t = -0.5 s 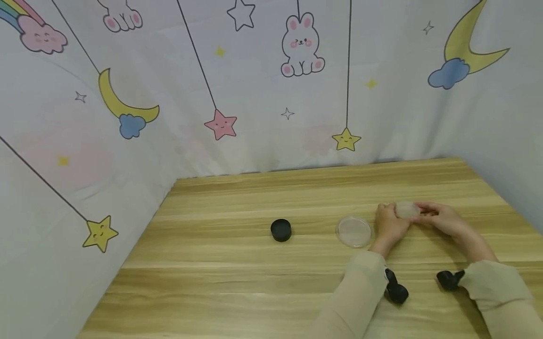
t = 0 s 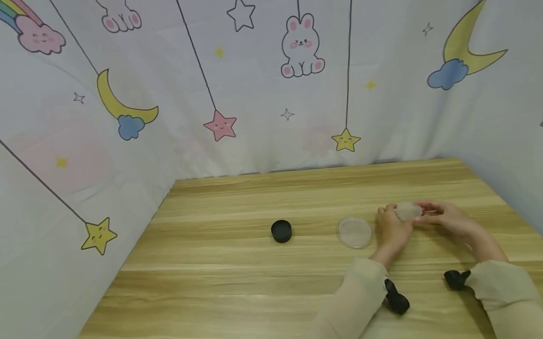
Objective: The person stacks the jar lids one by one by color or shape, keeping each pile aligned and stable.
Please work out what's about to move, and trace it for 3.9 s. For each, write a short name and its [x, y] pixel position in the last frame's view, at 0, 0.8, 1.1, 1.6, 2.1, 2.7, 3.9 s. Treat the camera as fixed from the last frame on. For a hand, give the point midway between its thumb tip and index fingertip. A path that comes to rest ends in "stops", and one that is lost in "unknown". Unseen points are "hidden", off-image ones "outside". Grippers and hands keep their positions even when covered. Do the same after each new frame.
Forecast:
small translucent white jar lid: [408, 211] [404, 203] [397, 199] [381, 201] [361, 215] [355, 224] [354, 227]
left hand: [400, 211] [394, 203] [389, 201] [372, 203] [352, 217] [345, 227] [343, 230]
right hand: [406, 209] [403, 201] [397, 198] [381, 201] [362, 213] [354, 223] [353, 226]

